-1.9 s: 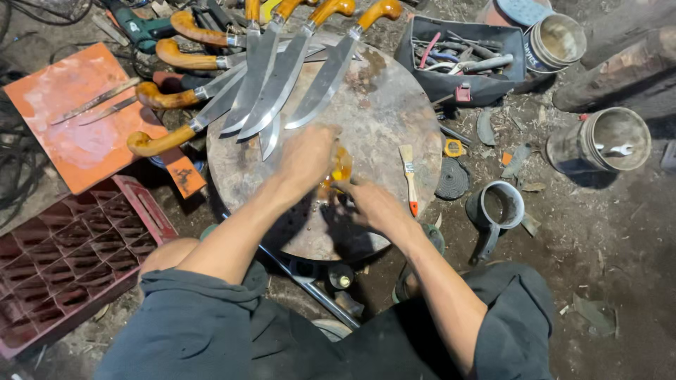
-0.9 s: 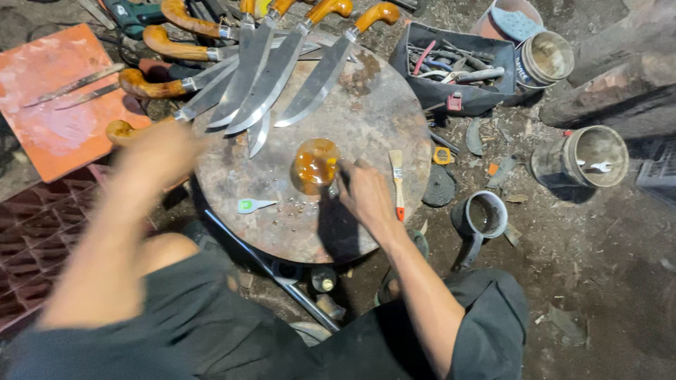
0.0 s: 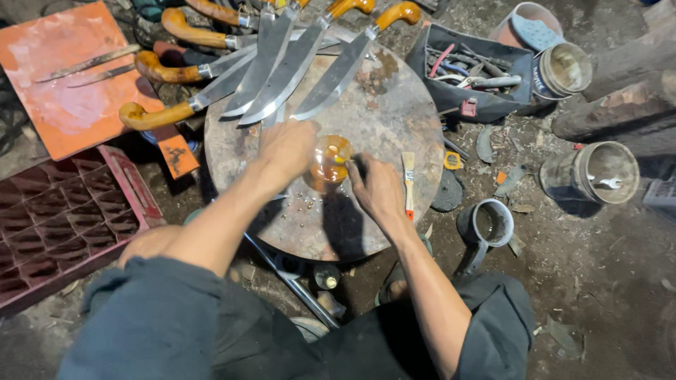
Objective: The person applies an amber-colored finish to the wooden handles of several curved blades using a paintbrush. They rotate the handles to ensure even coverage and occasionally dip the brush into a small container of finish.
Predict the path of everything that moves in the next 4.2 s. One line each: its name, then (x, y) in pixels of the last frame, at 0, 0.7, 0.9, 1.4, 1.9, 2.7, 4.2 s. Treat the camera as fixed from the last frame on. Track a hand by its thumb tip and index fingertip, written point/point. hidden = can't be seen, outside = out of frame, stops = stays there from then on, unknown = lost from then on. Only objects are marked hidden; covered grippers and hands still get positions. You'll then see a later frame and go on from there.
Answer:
yellow-handled paintbrush: (343, 160) (357, 165) (355, 173) (354, 185) (358, 175) (366, 176) (359, 172)
small clear container of amber finish: (328, 164) (339, 175) stops
left hand: (306, 141)/(309, 139) (317, 171)/(324, 162) (319, 172)/(325, 161) (321, 178)/(325, 167) stops
right hand: (349, 164)/(354, 161) (366, 165)/(371, 169) (358, 175)/(364, 173) (359, 179)/(365, 181) (363, 177)/(372, 179) (370, 173)/(380, 180) (371, 179)/(367, 173)

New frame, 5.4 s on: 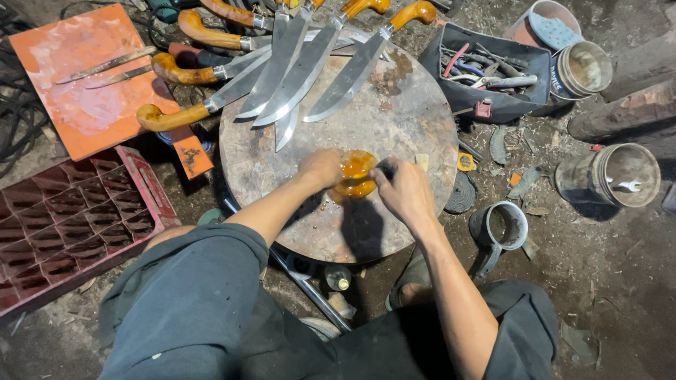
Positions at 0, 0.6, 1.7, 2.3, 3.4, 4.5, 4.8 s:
yellow-handled paintbrush: (371, 172) (371, 163) (369, 167) (377, 171) (364, 178) (331, 204) (294, 201)
sickle with long pale wooden handle: hidden hidden hidden hidden hidden (97, 366) (114, 364)
left hand: (333, 174)/(338, 164) (333, 174)/(337, 163) (331, 176)/(336, 164) (332, 173)/(332, 168) (125, 222)/(106, 226) (141, 301)/(138, 300) (135, 336)/(92, 359)
right hand: (375, 173)/(378, 174) (373, 169)/(378, 167) (372, 173)/(376, 171) (378, 170)/(389, 173) (376, 199)/(372, 176) (290, 231)/(278, 219) (280, 230)/(268, 220)

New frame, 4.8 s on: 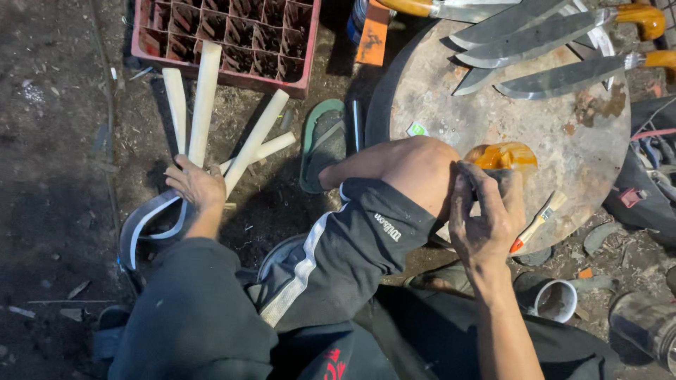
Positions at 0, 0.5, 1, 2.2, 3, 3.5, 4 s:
yellow-handled paintbrush: (501, 164) (510, 167) (550, 162) hidden (510, 192) (525, 201) (544, 210)
sickle with long pale wooden handle: (193, 174) (197, 165) (419, 64) (662, 82) outside (538, 14) (576, 51)
left hand: (215, 166)/(178, 157) (212, 159)/(185, 149) (397, 88)/(415, 48) (636, 16)/(634, 72) outside outside outside
right hand: (463, 177)/(468, 162) (467, 179)/(472, 166) (515, 172)/(545, 137) (498, 201)/(527, 195) (491, 243)/(533, 228) (545, 214)/(548, 211) (576, 226)/(571, 224)

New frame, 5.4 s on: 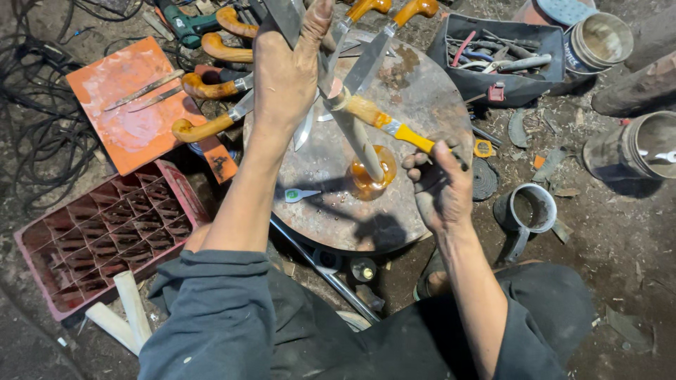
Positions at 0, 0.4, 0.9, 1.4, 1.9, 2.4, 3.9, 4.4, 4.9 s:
yellow-handled paintbrush: (407, 134) (404, 164) (411, 161) (404, 158) (409, 165) (427, 135) (389, 168) (411, 160) (407, 158)
left hand: (325, 4)/(324, 46) (325, 4)/(326, 39) (328, 8)/(324, 41) (337, 11)/(331, 38) (335, 16)/(330, 40) (330, 20)/(328, 43) (321, 22)/(293, 20) (318, 15)/outside (312, 16)/outside
right hand: (442, 145)/(439, 143) (430, 165)/(429, 163) (433, 161)/(435, 160) (421, 156)/(420, 156) (432, 160)/(431, 160) (464, 142)/(464, 147) (396, 167)/(399, 168) (422, 157)/(422, 158) (421, 159)/(422, 159)

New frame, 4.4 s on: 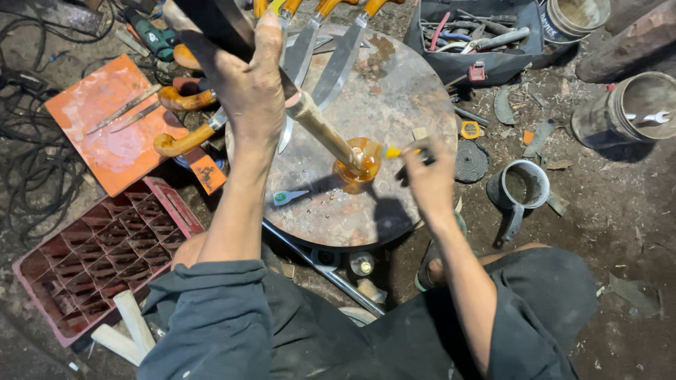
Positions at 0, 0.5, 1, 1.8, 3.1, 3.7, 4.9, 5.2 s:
yellow-handled paintbrush: (395, 152) (392, 150) (381, 156) (388, 151) (394, 128) (397, 123) (382, 157) (387, 150)
sickle with long pale wooden handle: (292, 97) (291, 95) (298, 94) (298, 94) (299, 92) (302, 91) (310, 95) (311, 95)
left hand: (271, 17)/outside (266, 18)/outside (276, 34)/(276, 45) (278, 35)/(285, 53) (284, 36)/(258, 1) (297, 32)/(274, 19) (305, 34)/(271, 13) (301, 27)/(266, 2)
right hand: (404, 148)/(404, 149) (404, 151)/(406, 150) (392, 152)/(398, 143) (407, 149)/(407, 148) (426, 133)/(427, 135) (429, 131)/(433, 134) (399, 159)/(402, 160) (411, 154)/(412, 158)

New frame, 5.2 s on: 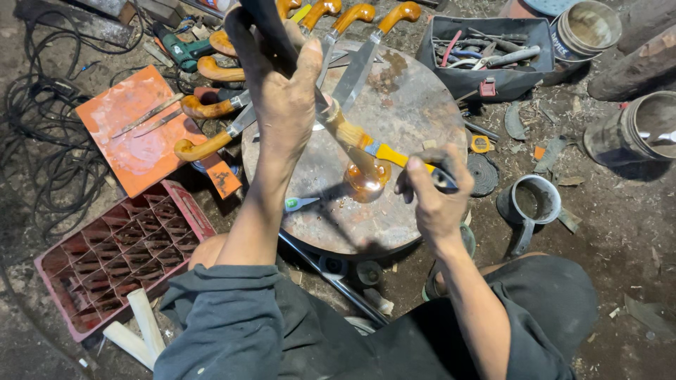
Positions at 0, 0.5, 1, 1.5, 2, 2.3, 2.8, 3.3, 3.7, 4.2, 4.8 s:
yellow-handled paintbrush: (393, 156) (394, 163) (384, 168) (399, 153) (391, 167) (382, 173) (405, 140) (406, 141) (396, 158) (379, 167) (390, 135)
sickle with long pale wooden handle: (322, 103) (312, 97) (310, 96) (309, 93) (309, 92) (307, 94) (313, 96) (312, 93) (305, 93) (303, 94) (313, 96)
left hand: (315, 42)/(284, 20) (284, 42)/(292, 44) (282, 43)/(290, 44) (276, 36)/(274, 40) (279, 36)/(277, 37) (279, 37)/(276, 33) (289, 38)/(291, 33) (286, 34)/(284, 31) (274, 34)/(272, 33) (274, 38)/(274, 34) (291, 43)/(300, 48)
right hand: (416, 160)/(417, 164) (405, 158)/(409, 159) (392, 165)/(395, 165) (423, 153)/(422, 157) (400, 168)/(404, 167) (390, 169)/(395, 169) (433, 145)/(431, 146) (431, 145)/(434, 146) (414, 155)/(416, 156) (385, 165)/(389, 165) (419, 141)/(427, 140)

